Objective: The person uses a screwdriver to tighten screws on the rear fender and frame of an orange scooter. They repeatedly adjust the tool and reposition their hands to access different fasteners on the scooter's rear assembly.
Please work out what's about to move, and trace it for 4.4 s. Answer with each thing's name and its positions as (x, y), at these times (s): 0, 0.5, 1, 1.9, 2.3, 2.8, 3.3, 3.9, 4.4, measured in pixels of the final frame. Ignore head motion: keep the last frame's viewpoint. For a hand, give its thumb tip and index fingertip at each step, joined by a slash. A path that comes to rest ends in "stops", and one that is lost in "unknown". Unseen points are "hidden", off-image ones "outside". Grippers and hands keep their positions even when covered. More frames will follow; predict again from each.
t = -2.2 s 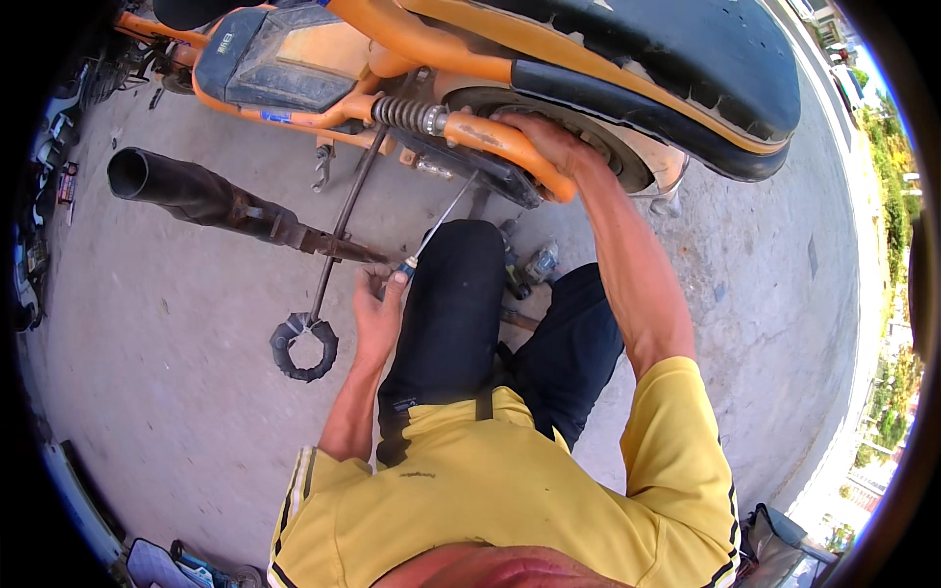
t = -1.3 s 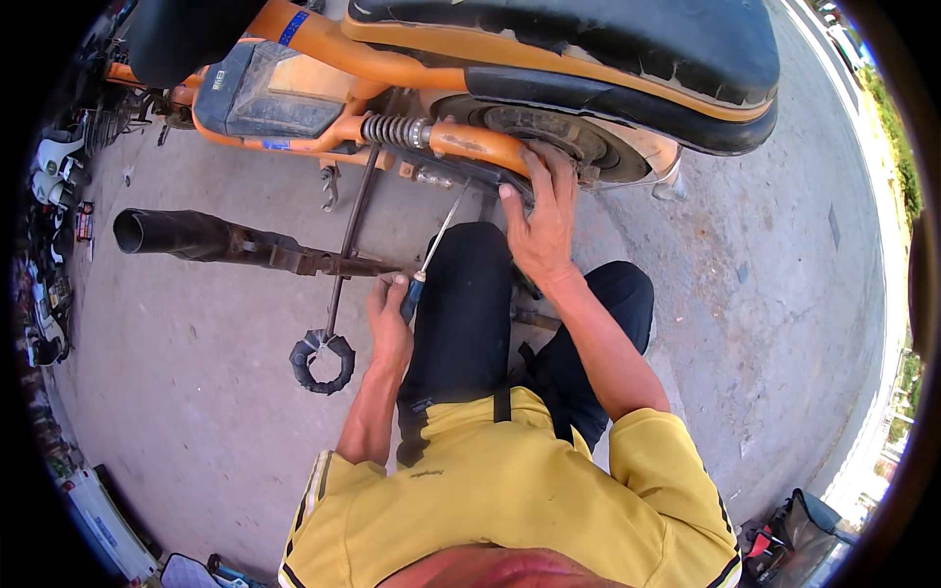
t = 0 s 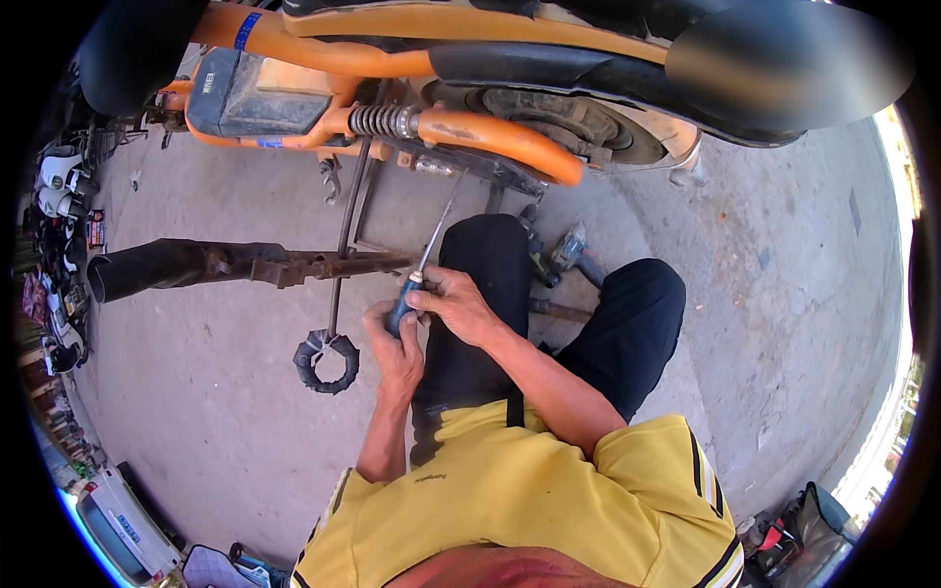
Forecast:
blue-handled screwdriver: (422, 263) (423, 268) (428, 267) (424, 261) (428, 257) (430, 256) (422, 261) (367, 314) (401, 294)
left hand: (407, 315)/(392, 305) (403, 310)/(399, 305) (393, 301)/(413, 316) (395, 291)/(408, 310) (421, 290)/(410, 290) (421, 275)/(420, 283) (404, 271)/(417, 287) (384, 342)/(397, 338) (433, 310)/(422, 309)
right hand: (407, 296)/(404, 288) (408, 286)/(405, 284) (415, 278)/(409, 281) (521, 176)/(547, 141) (497, 178)/(515, 120) (494, 178)/(517, 111) (493, 176)/(519, 112) stops

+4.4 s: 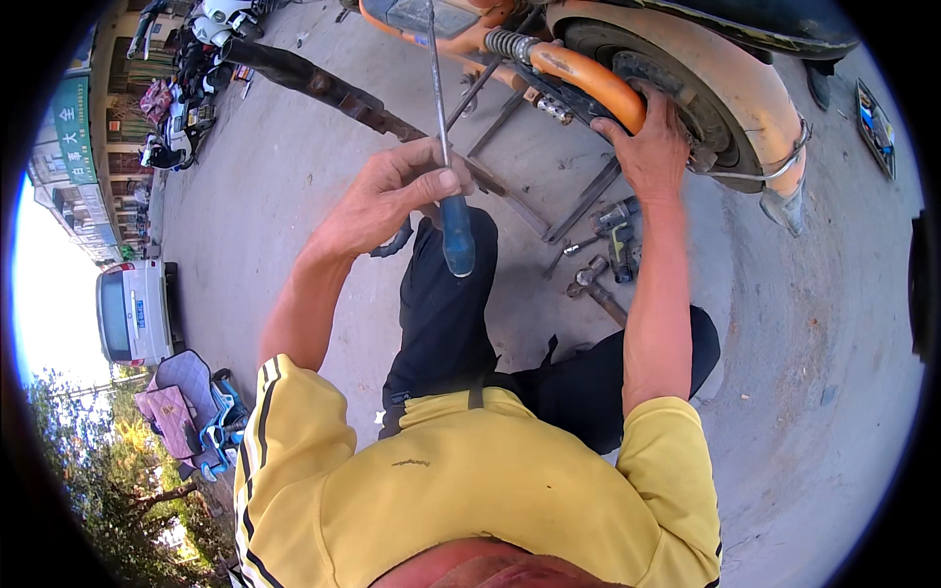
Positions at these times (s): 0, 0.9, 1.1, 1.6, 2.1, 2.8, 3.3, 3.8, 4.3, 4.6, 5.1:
blue-handled screwdriver: (445, 154) (532, 180) (535, 194) (536, 189) (532, 178) (519, 168) (525, 171) (526, 168) (523, 172) (520, 167) (526, 172)
left hand: (463, 176)/(461, 182) (551, 103)/(560, 98) (563, 97)/(584, 73) (588, 97)/(602, 83) (594, 83)/(605, 77) (591, 105)/(614, 81) stops
right hand: (596, 122)/(640, 83) (514, 210)/(539, 204) (509, 228)/(531, 226) (511, 215)/(532, 215) (509, 201)/(529, 199) (490, 185)/(517, 185) (495, 191)/(526, 190) (495, 188)/(526, 187) (515, 204)/(515, 188) (507, 193)/(510, 180) (495, 186)/(527, 184)

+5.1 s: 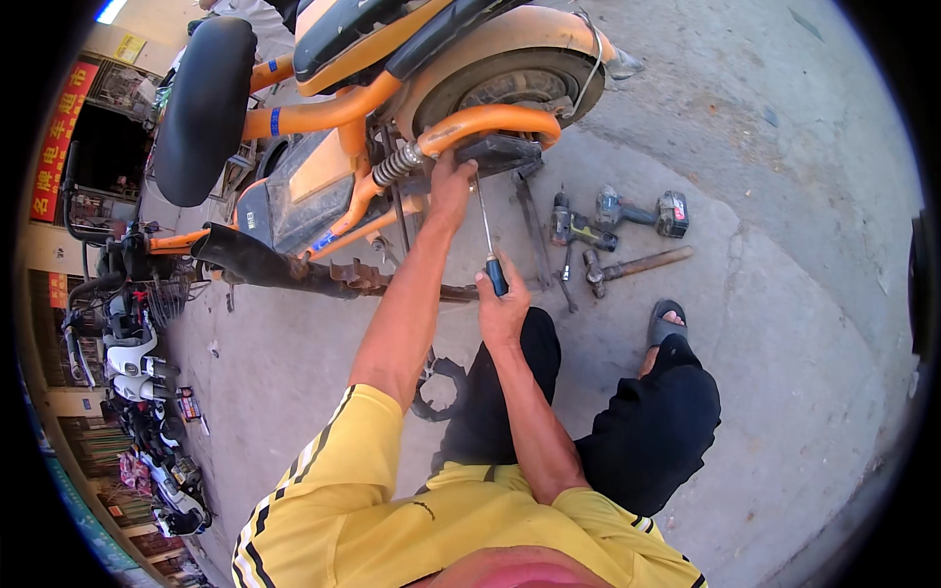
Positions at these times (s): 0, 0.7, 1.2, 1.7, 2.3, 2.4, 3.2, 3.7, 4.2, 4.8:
left hand: (471, 161)/(465, 138) (479, 161)/(474, 143) (481, 160)/(473, 143) (480, 159)/(471, 143) (480, 158)/(473, 141) (484, 154)/(476, 138) (472, 153)/(464, 137) (467, 149)/(467, 139) (465, 148)/(468, 144) (461, 143)/(466, 138)
right hand: (481, 275)/(497, 250) (502, 264)/(498, 248) (490, 274)/(503, 249) (506, 274)/(488, 251) (499, 268)/(497, 247) (508, 266)/(493, 245) (494, 272)/(497, 255) (495, 265)/(483, 253) (488, 265)/(493, 252) (488, 266)/(480, 251)

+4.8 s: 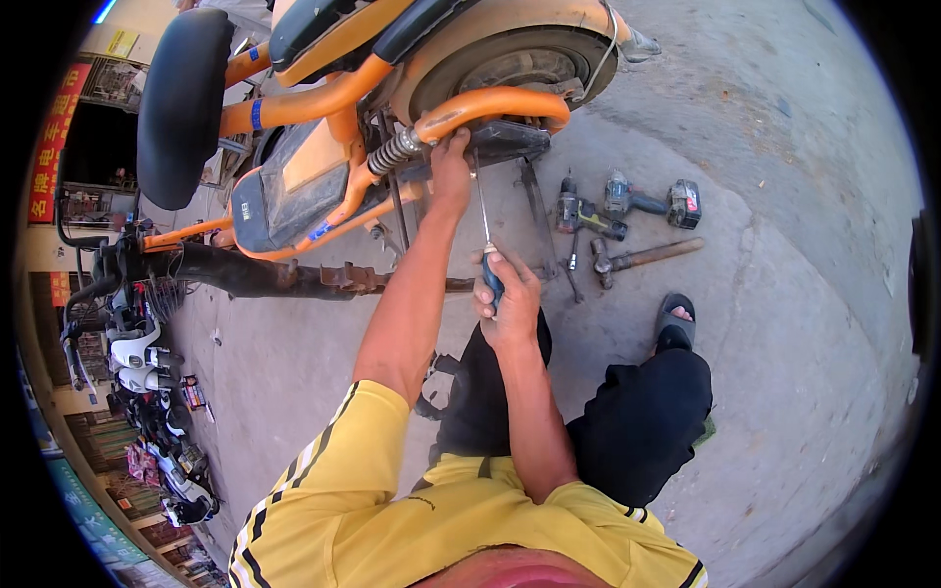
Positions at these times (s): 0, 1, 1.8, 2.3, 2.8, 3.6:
left hand: (463, 126)/(469, 120) (467, 128)/(468, 121) (481, 144)/(477, 126) (477, 143)/(470, 127) (475, 144)/(470, 125) (465, 138)/(459, 127)
right hand: (491, 259)/(484, 241) (495, 253)/(494, 236) (519, 260)/(506, 235) (494, 256)/(493, 241) (516, 258)/(503, 249) (473, 259)/(490, 241)

